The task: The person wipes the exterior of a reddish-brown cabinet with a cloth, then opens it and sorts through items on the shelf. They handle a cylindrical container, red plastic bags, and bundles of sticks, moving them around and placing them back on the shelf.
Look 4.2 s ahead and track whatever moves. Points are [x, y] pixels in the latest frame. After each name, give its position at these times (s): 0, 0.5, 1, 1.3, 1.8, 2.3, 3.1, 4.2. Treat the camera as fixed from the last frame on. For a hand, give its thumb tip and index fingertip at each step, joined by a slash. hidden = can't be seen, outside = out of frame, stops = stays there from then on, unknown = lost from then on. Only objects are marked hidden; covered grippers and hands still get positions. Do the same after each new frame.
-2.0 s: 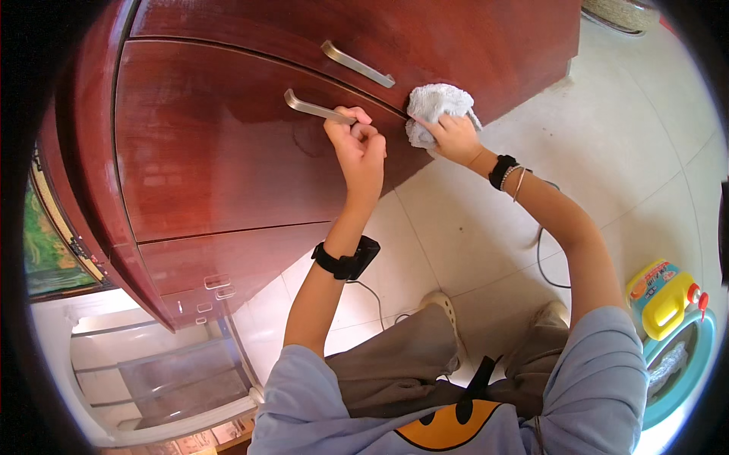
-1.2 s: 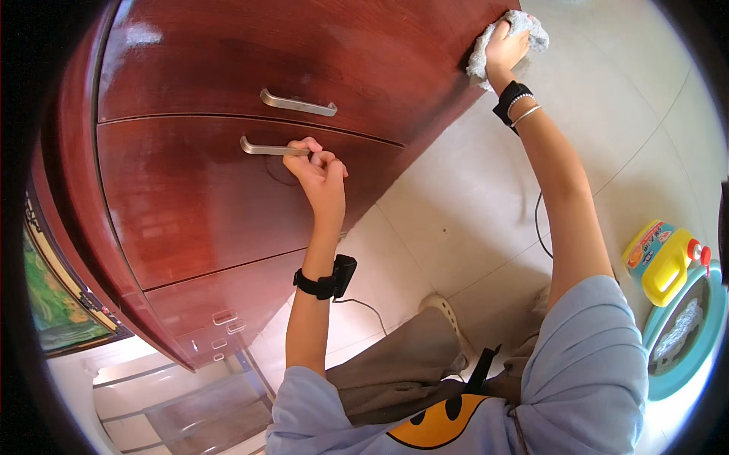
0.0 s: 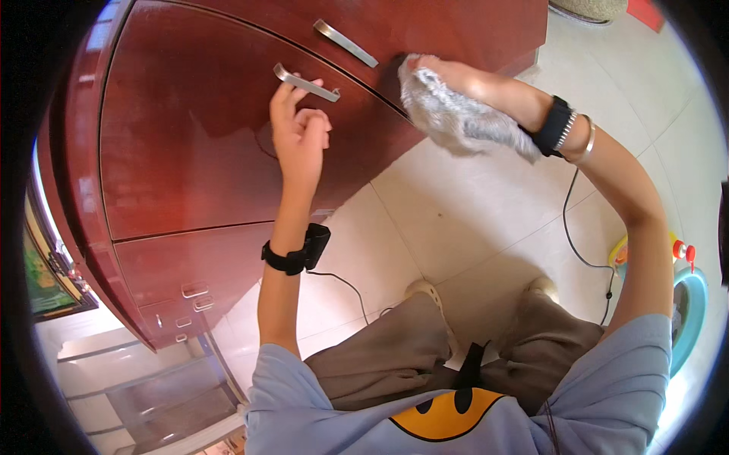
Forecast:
light gray cloth: [456, 116] [415, 115] [429, 89] [410, 122] [374, 110] [416, 35] [456, 77] [382, 69]
left hand: [316, 111]/[295, 78] [418, 141]/[395, 109] [324, 111]/[331, 91] [404, 155]/[399, 130] [353, 114]/[361, 100] [305, 128]/[297, 93] [344, 109]/[321, 78] [368, 119]/[342, 88]
right hand: [420, 63]/[405, 87] [405, 96]/[403, 98] [423, 79]/[407, 51] [401, 114]/[386, 104] [396, 147]/[376, 78] [423, 44]/outside [457, 84]/[448, 55] [399, 82]/[371, 73]

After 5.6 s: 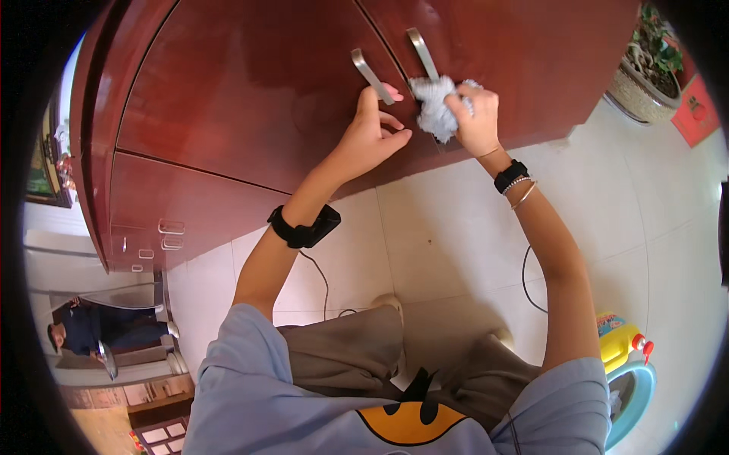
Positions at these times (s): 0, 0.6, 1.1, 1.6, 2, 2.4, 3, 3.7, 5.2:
light gray cloth: [440, 107] [487, 9] [585, 36] [564, 82] [426, 126] [559, 116] [521, 136] [450, 147] [430, 138]
left hand: [408, 132]/[396, 94] [397, 132]/[390, 92] [389, 134]/[386, 96] [395, 134]/[389, 98] [398, 134]/[391, 96] [399, 135]/[393, 97] [397, 132]/[393, 92] [402, 129]/[403, 95] [403, 136]/[400, 95]
right hand: [451, 113]/[442, 97] [460, 27]/outside [581, 41]/[602, 24] [536, 91]/[567, 83] [420, 147]/[428, 124] [561, 118]/[564, 114] [508, 140]/[511, 142] [437, 146]/[467, 142] [412, 149]/[441, 134]

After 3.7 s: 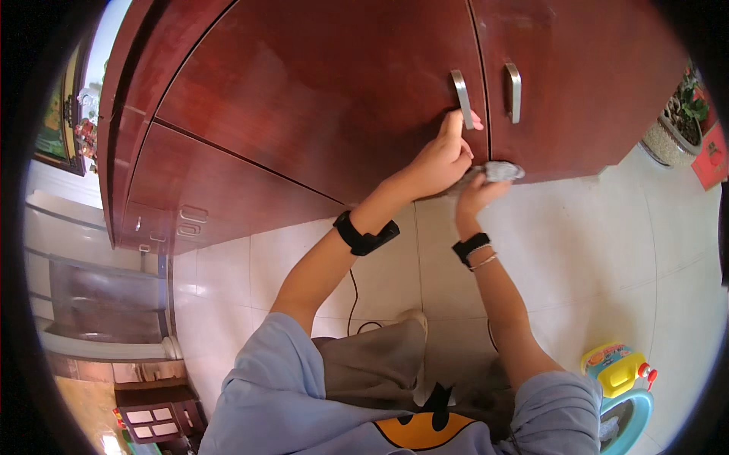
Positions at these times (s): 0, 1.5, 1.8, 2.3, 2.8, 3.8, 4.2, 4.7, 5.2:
light gray cloth: [494, 173] [481, 163] [487, 166] [451, 89] [458, 102] [495, 134] [433, 39] [452, 168] [446, 216]
left hand: [468, 153]/[475, 120] [467, 160]/[471, 119] [469, 159]/[474, 118] [425, 199]/[433, 186] [426, 222]/[433, 207] [428, 204]/[434, 192] [429, 213]/[435, 203] [443, 227]/[447, 228] [434, 220]/[427, 176]
right hand: [483, 170]/[510, 171] [462, 171]/[492, 160] [464, 174]/[490, 162] [437, 119]/[458, 83] [443, 115]/[462, 83] [462, 156]/[491, 129] [396, 65]/[406, 25] [438, 182]/[431, 174] [446, 195]/[451, 185]

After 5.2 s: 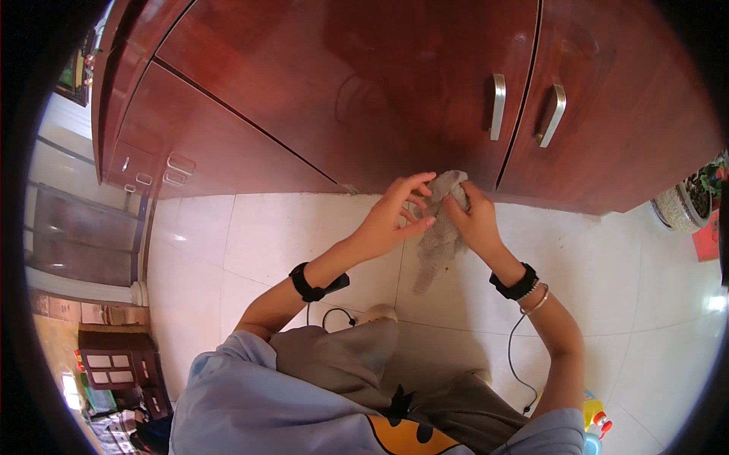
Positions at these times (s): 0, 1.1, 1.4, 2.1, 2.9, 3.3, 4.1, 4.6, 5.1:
light gray cloth: [442, 222] [395, 9] [381, 159] [167, 59] [235, 15] [487, 22] [447, 151] [436, 186] [328, 187]
left hand: [431, 225]/[434, 176] [422, 44]/[440, 3] [399, 174]/[411, 163] [186, 37]/[146, 27] outside [538, 36]/[555, 31] [464, 170]/[466, 165] [444, 201]/[466, 195] [335, 201]/[344, 197]
right hand: [447, 200]/[455, 190] [497, 189]/[475, 186] [502, 185]/[484, 183] [518, 179]/[507, 162] [531, 188]/[528, 167] [536, 187]/[529, 172] [517, 193]/[511, 181] [527, 203]/[519, 193] [526, 190]/[514, 190]

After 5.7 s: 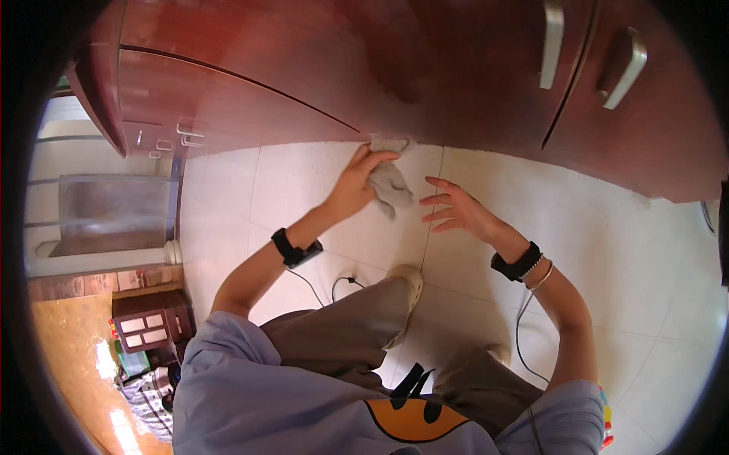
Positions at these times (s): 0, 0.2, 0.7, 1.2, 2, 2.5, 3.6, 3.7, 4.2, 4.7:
light gray cloth: [388, 179] [450, 181] [610, 204] [590, 175] [498, 91] [510, 113] [611, 338] [622, 338] [651, 339] [614, 288]
reddish-brown cabinet door: [382, 45] [382, 45] [307, 10] [196, 246] [197, 187] [210, 186] stops
left hand: [373, 186]/[395, 157] [425, 207]/[457, 149] [482, 90]/[492, 1] [259, 334]/[270, 303] [198, 304]/[206, 285] [322, 308]/[330, 307] [366, 281]/[369, 273] [360, 278]/[364, 270] [348, 275]/[351, 265] [373, 279]/[376, 266]
right hand: [447, 179]/[427, 186] [459, 151]/[428, 154] [662, 199]/[628, 158] [628, 155]/[590, 131] [522, 72]/[509, 72] [526, 104]/[517, 106] [623, 343]/[639, 337] [632, 342]/[646, 339] [670, 338]/[666, 353] [646, 289]/[634, 274]

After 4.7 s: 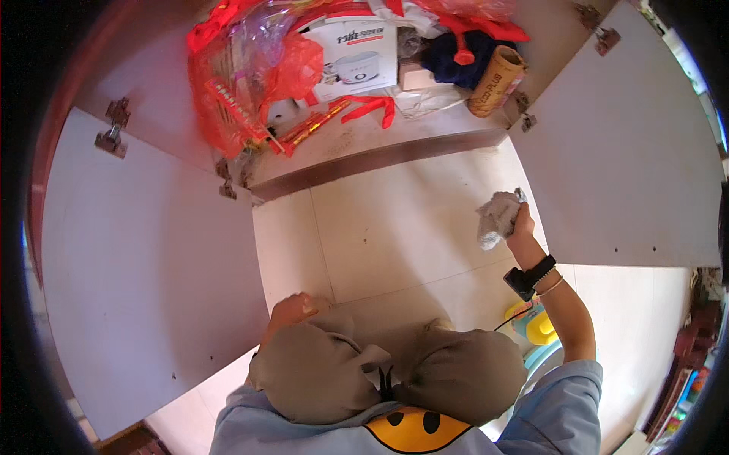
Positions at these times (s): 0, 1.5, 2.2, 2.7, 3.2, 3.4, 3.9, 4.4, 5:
light gray cloth: [499, 217] [503, 209] [482, 226] [387, 251] [369, 217] [369, 231] [375, 233] [382, 239] [357, 232]
brown cylindrical container: [496, 82] [496, 82] [496, 82] [496, 82] [495, 83] [496, 83] [476, 155] [424, 229] [424, 235]
left hand: [310, 310]/[307, 299] [317, 235]/[318, 227] [333, 261]/[332, 255] [377, 230]/[392, 234] [341, 224]/[357, 199] [337, 221]/[359, 208] [334, 226]/[367, 216] [370, 216]/[394, 212] [358, 219]/[365, 222]
right hand: [524, 201]/[509, 199] [525, 193]/[516, 192] [504, 215]/[493, 213] [395, 243]/[391, 237] [491, 69]/[531, 75] [490, 63]/[521, 70] [499, 138]/[506, 137] [420, 256]/[452, 203] [410, 253]/[440, 213]

